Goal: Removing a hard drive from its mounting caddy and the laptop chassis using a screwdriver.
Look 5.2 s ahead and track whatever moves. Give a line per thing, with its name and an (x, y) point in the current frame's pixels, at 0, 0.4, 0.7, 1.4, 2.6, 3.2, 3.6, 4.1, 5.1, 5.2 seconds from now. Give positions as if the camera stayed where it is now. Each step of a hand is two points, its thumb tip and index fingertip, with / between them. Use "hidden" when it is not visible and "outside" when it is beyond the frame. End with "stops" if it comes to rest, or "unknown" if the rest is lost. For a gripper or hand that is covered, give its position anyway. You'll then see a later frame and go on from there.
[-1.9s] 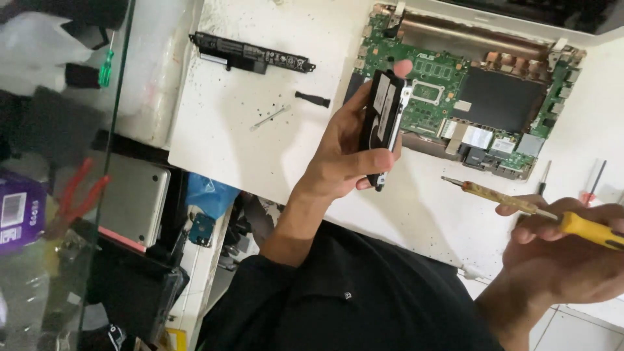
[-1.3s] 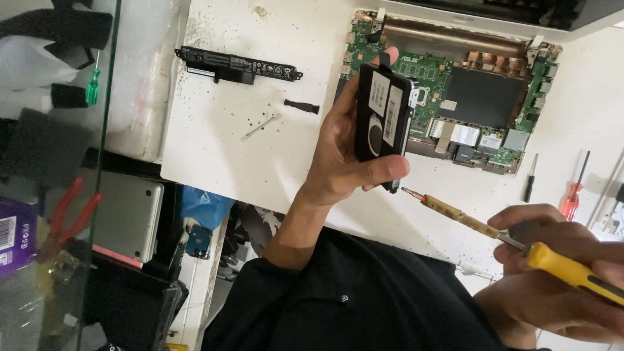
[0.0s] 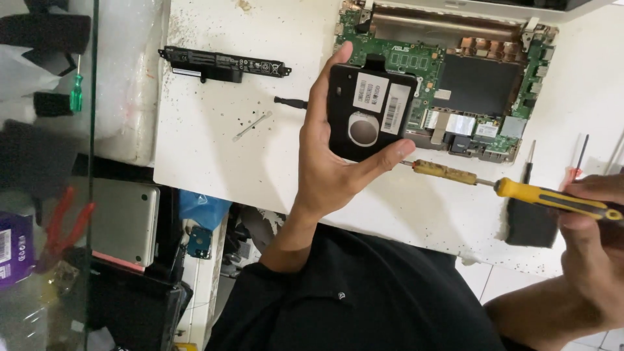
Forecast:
black hard drive in caddy: (370, 112) (384, 112) (388, 109) (393, 108) (404, 113) (411, 117) (413, 115) (416, 121) (400, 115) (398, 113)
yellow and black screwdriver: (507, 188) (496, 174) (495, 172) (494, 177) (485, 192) (484, 193) (482, 194) (479, 196) (511, 179) (499, 180)
left hand: (406, 147)/(348, 52) (422, 138)/(362, 56) (425, 135)/(369, 56) (430, 132)/(374, 55) (426, 131)/(391, 57) (431, 138)/(401, 61) (434, 136)/(401, 62) (437, 144)/(407, 66) (434, 138)/(381, 62) (433, 135)/(377, 60)
right hand: (576, 206)/(573, 185) (538, 188)/(545, 170) (532, 186)/(539, 167) (509, 196)/(545, 169) (491, 224)/(501, 190) (499, 207)/(489, 193) (480, 217)/(484, 193) (482, 211)/(477, 200) (516, 188)/(495, 196) (500, 186)/(487, 195)

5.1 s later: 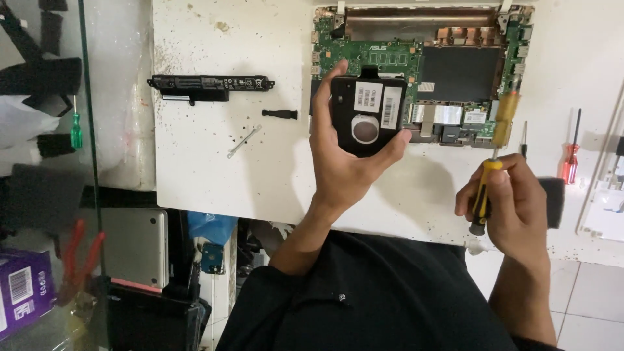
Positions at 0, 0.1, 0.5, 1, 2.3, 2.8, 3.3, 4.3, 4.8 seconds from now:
black hard drive in caddy: (368, 115) (365, 114) (366, 108) (371, 110) (380, 139) (386, 138) (389, 133) (412, 145) (425, 116)
yellow and black screwdriver: (492, 164) (481, 166) (478, 162) (470, 165) (414, 191) (411, 190) (408, 188) stops
left hand: (404, 134)/(342, 67) (401, 131)/(338, 65) (396, 130)/(340, 62) (398, 138)/(354, 64) (366, 156)/(420, 103) (389, 156)/(415, 96) (399, 158)/(399, 93) (418, 158)/(447, 103) (428, 126)/(418, 56)
right hand: (498, 172)/(481, 183) (482, 172)/(473, 182) (479, 168)/(472, 180) (470, 169)/(466, 176) (415, 203)/(417, 188) (409, 200)/(417, 187) (408, 200)/(411, 184) (456, 169)/(454, 127) (472, 116)/(469, 108)

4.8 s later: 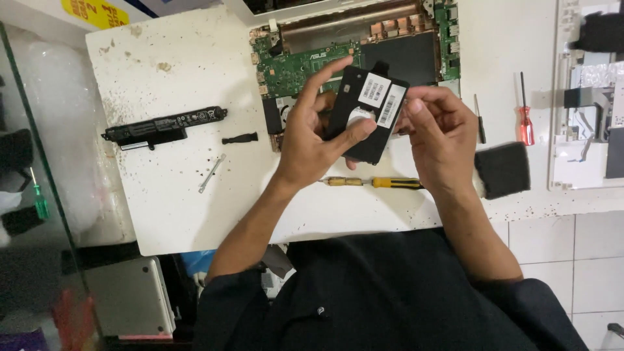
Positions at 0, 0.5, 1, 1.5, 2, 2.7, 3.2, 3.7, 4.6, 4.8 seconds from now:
black hard drive in caddy: (367, 114) (361, 112) (354, 110) (401, 110) (413, 68) (408, 69) (408, 69) (400, 59) stops
left hand: (369, 124)/(345, 58) (376, 130)/(329, 82) (371, 127)/(320, 75) (392, 110)/(353, 117) (381, 84)/(360, 78) (384, 77)/(372, 54) (430, 46)/(425, 29) (415, 39)/(414, 23) (410, 42)/(411, 33) (411, 41)/(411, 31)
right hand: (411, 104)/(408, 96) (396, 114)/(394, 120) (393, 116)/(392, 118) (435, 125)/(449, 83) (430, 104)/(437, 33) (388, 139)/(448, 78) (432, 101)/(436, 46) (429, 50)/(429, 32) (432, 54)/(431, 12) (420, 81)/(422, 21)

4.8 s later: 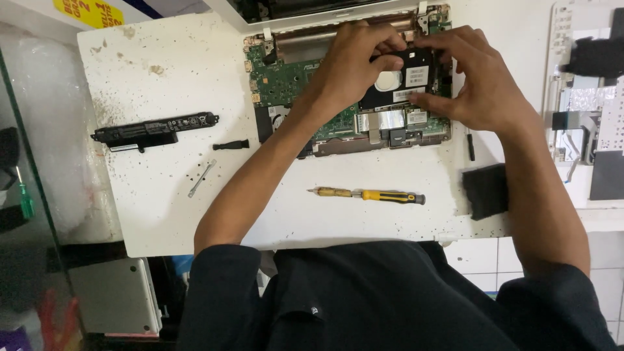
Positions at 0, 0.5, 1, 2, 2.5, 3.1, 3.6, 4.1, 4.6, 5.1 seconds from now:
black hard drive in caddy: (395, 79) (397, 79) (397, 77) (398, 76) (399, 76) (416, 95) (306, 150) (322, 161) (332, 247) (319, 273)
yellow and black screwdriver: (367, 194) (367, 194) (367, 194) (367, 194) (367, 194) (367, 194) (367, 194) (371, 195) (325, 167) (269, 132)
left hand: (404, 61)/(405, 51) (375, 35)/(380, 28) (352, 84)/(354, 59) (350, 86)/(352, 62) (348, 85)/(352, 63) (359, 123)/(373, 79) (294, 152)/(309, 109) (297, 149)/(329, 126) (312, 223)/(344, 246) (306, 266)/(364, 278)
right hand: (412, 101)/(415, 43) (410, 108)/(417, 47) (413, 105)/(422, 39) (420, 102)/(429, 28) (417, 97)/(427, 31) (447, 81)/(448, 36) (387, 157)/(376, 120) (353, 215)/(353, 200) (408, 203)/(401, 176) (250, 148)/(254, 134)

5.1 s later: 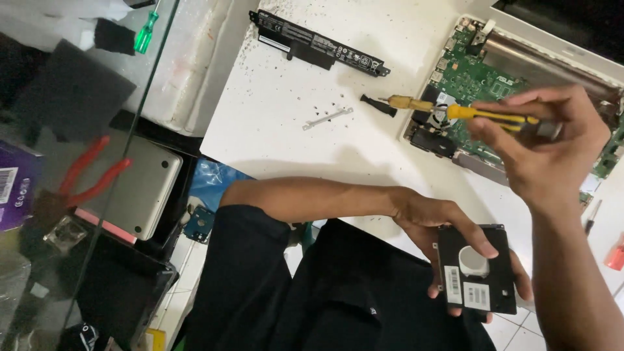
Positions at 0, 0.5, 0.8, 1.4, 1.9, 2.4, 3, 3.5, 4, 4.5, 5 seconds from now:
black hard drive in caddy: (476, 268) (484, 251) (492, 236) (544, 161) (534, 165) (534, 160) (536, 164) (539, 162) (529, 165) (526, 164) (525, 159)
yellow and black screwdriver: (458, 111) (412, 81) (434, 78) outside outside outside outside outside outside outside outside
left hand: (489, 256)/(525, 296) (496, 236)/(531, 273) (515, 227)/(537, 251) (554, 132)/(562, 149) (549, 146)/(545, 152) (546, 146)/(544, 147) (547, 146)/(545, 153) (554, 141)/(538, 155) (543, 146)/(537, 158) (545, 132)/(535, 150) (543, 127)/(531, 145)
right hand: (478, 115)/(509, 104) (437, 68)/(452, 59) (469, 61)/(484, 52) outside outside outside outside outside outside outside outside

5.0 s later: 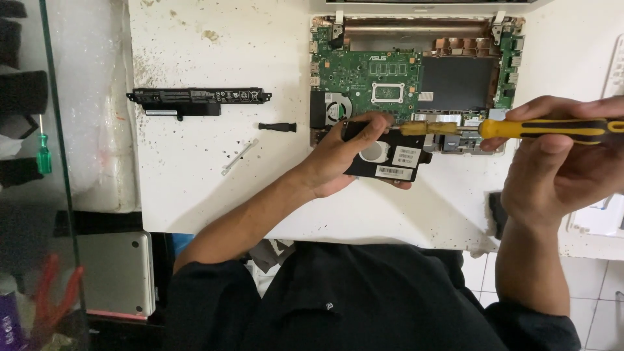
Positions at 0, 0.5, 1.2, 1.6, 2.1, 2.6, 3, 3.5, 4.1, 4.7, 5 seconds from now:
black hard drive in caddy: (383, 152) (383, 150) (381, 147) (369, 134) (360, 129) (360, 131) (360, 142) (351, 142) (334, 130) (352, 142) (352, 144)
yellow and black screwdriver: (490, 129) (480, 129) (473, 138) (453, 153) (447, 167) (433, 172) (418, 185) (440, 199) (352, 213) (344, 210) (340, 214)
left hand: (380, 121)/(388, 134) (378, 116)/(388, 130) (373, 119)/(386, 122) (366, 111)/(378, 113) (366, 127)/(375, 131) (372, 145)/(382, 143) (374, 159)/(381, 153) (366, 165)/(375, 125) (337, 124)/(353, 104) (361, 136)/(373, 119) (357, 139)/(373, 121)
right hand: (556, 138)/(576, 112) (533, 139)/(566, 119) (526, 147)/(581, 139) (471, 152)/(589, 156) (455, 187)/(471, 178) (432, 183)/(428, 181) (425, 183)/(409, 200) (428, 207)/(431, 192) (355, 221)/(352, 205) (347, 218)/(348, 205) (345, 237)/(340, 215)

